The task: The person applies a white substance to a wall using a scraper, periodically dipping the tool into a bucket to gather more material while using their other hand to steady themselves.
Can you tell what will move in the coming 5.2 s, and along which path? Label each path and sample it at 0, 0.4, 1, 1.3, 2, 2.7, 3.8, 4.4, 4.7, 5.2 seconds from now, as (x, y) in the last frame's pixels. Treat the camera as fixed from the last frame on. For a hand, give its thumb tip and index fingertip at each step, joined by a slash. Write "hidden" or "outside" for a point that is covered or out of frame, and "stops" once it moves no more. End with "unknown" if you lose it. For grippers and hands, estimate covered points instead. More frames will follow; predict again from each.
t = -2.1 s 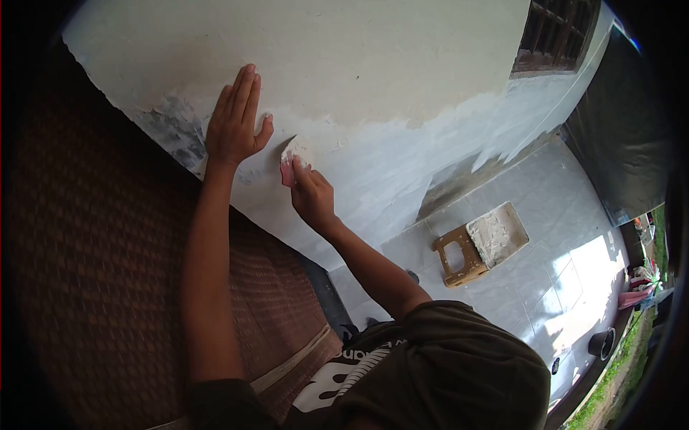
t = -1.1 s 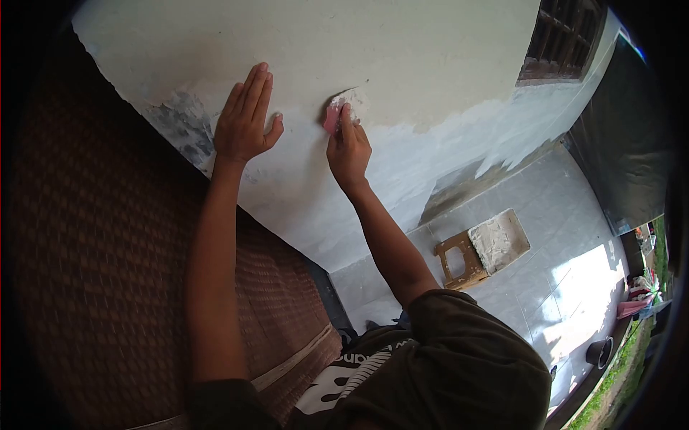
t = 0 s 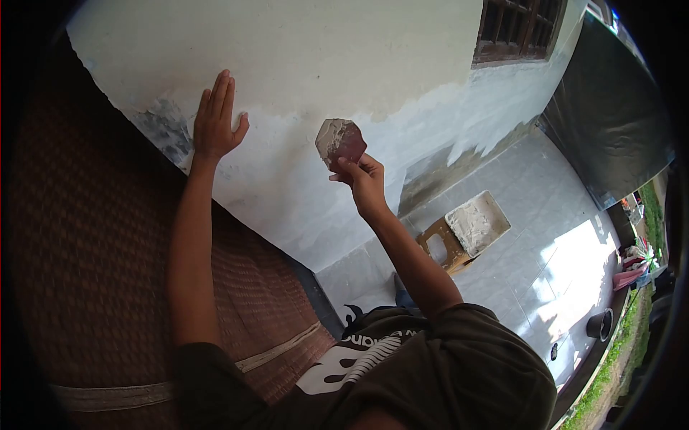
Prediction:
pink plastic putty scraper: (340, 143) (405, 134) (501, 158) (509, 192) (460, 255) (457, 236) (471, 233) (467, 229) (462, 233) (465, 221)
left hand: (242, 112)/(234, 77) (322, 122)/(315, 84) (468, 140)/(474, 118) (482, 173)/(486, 154) (447, 223)/(450, 209) (437, 222)/(440, 209) unknown
right hand: (340, 158)/(333, 154) (409, 144)/(401, 142) (502, 165)/(498, 162) (507, 198)/(505, 196) (458, 256)/(458, 256) (456, 234)/(457, 236) (472, 237)/(474, 236) (472, 231)/(471, 227) (466, 237)/(465, 233) (467, 223)/(464, 224)

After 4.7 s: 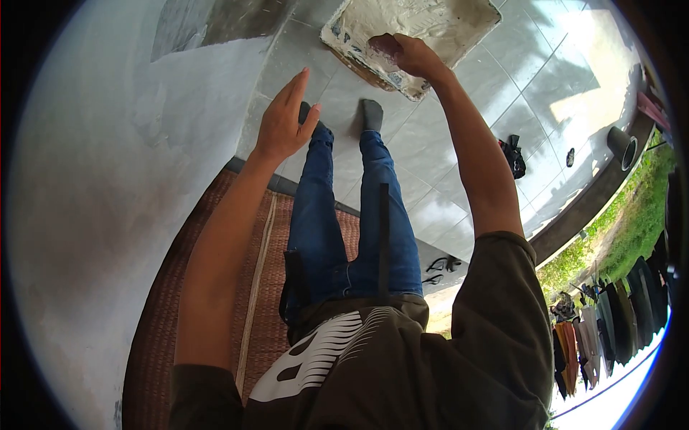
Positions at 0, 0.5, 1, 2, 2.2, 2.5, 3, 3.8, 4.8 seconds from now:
pink plastic putty scraper: (384, 45) (374, 37) (247, 54) (121, 387) (118, 383) (104, 371) (68, 290) (74, 250) (65, 214)
right hand: (397, 53)/(392, 41) (382, 44)/(375, 42) (270, 69)/(242, 32) (142, 394)/(116, 384) (135, 387)/(114, 381) (118, 371)/(107, 369) (84, 278)/(69, 304) (91, 236)/(72, 264) (77, 201)/(62, 222)

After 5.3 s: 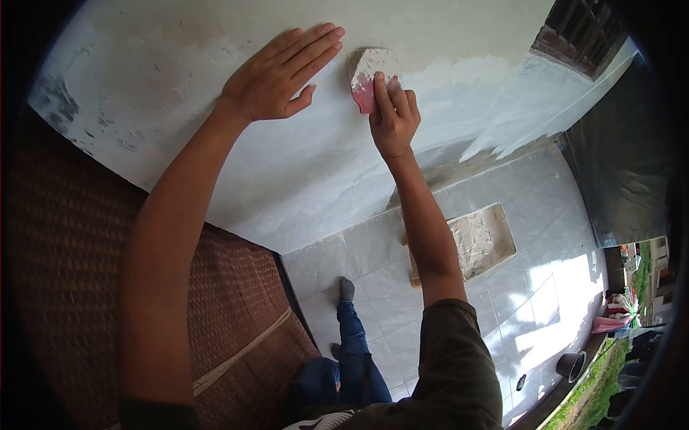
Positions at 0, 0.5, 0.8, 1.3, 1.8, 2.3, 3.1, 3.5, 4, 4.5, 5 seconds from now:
pink plastic putty scraper: (374, 77) (360, 125) (353, 79) (363, 109) (337, 145) (353, 80) (345, 92) (357, 110) (331, 143) (342, 105) (366, 76)
right hand: (377, 98)/(375, 76) (367, 137)/(362, 116) (364, 97)/(357, 74) (367, 126)/(360, 103) (345, 154)/(343, 131) (361, 99)/(355, 74) (351, 112)/(343, 88) (350, 129)/(353, 104) (339, 153)/(336, 129) (349, 124)/(343, 98) (362, 101)/(366, 69)

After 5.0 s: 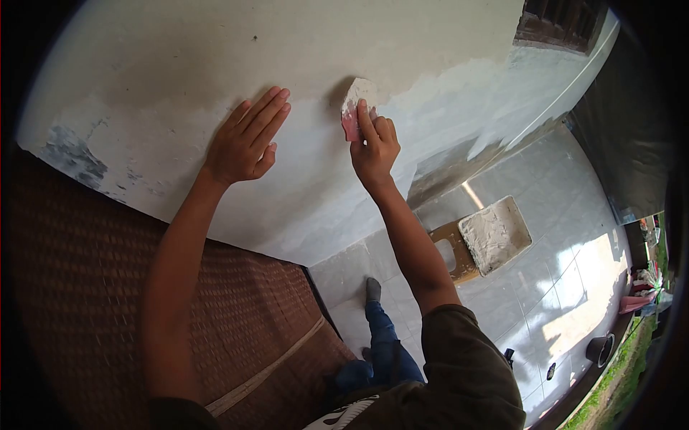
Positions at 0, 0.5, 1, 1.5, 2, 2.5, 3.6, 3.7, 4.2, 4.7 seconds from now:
pink plastic putty scraper: (357, 107) (322, 150) (289, 182) (359, 149) (318, 118) (273, 176) (309, 128) (284, 151) (297, 127) (324, 107)
left hand: (266, 140)/(286, 101) (243, 135)/(261, 97) (245, 134)/(261, 94) (245, 135)/(263, 96) (230, 127)/(243, 86) (232, 128)/(244, 83) unknown
right hand: (358, 129)/(356, 103) (326, 166)/(325, 139) (295, 195)/(291, 170) (352, 167)/(347, 155) (319, 137)/(321, 112) (279, 187)/(287, 157) (299, 151)/(313, 122) (279, 170)/(290, 142) (291, 151)/(304, 121) (313, 133)/(333, 103)

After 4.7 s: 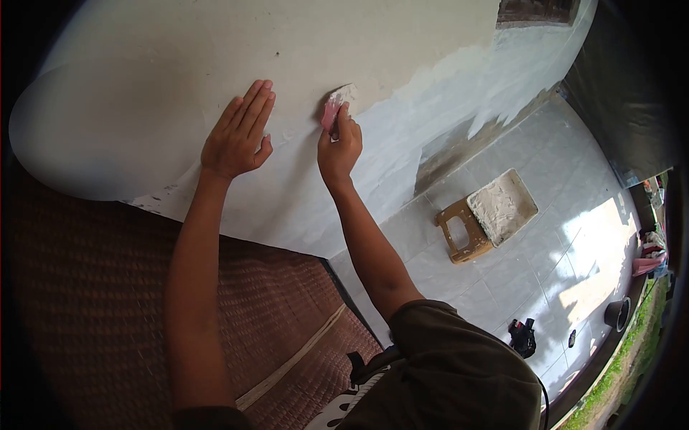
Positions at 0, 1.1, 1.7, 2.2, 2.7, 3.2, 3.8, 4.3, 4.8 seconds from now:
pink plastic putty scraper: (337, 107) (351, 100) (355, 104) (358, 115) (347, 133) (343, 172) (482, 184) (513, 209) (508, 214)
right hand: (329, 131)/(345, 103) (337, 124)/(354, 96) (345, 127)/(358, 99) (348, 135)/(360, 104) (337, 148)/(351, 119) (340, 186)/(339, 175) (486, 190)/(479, 185) (515, 213)/(512, 212) (511, 216)/(514, 216)

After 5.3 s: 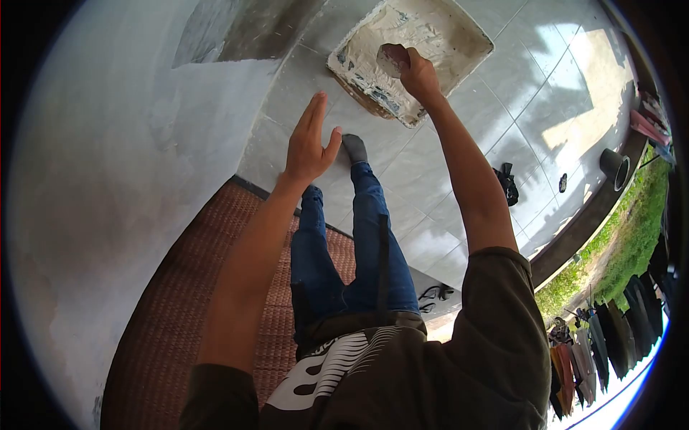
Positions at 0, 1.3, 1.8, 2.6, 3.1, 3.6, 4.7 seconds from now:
pink plastic putty scraper: (393, 60) (362, 71) (178, 228) (75, 343) (57, 302) (65, 286) (56, 311)
left hand: (337, 128)/(323, 93) (290, 150)/(268, 118) (174, 263)/(135, 250) (88, 372)/(74, 386) unknown
right hand: (402, 63)/(405, 56) (370, 72)/(360, 67) (193, 239)/(176, 222) (86, 333)/(73, 354) (68, 292)/(56, 312) (80, 275)/(63, 296) (65, 300)/(54, 323)

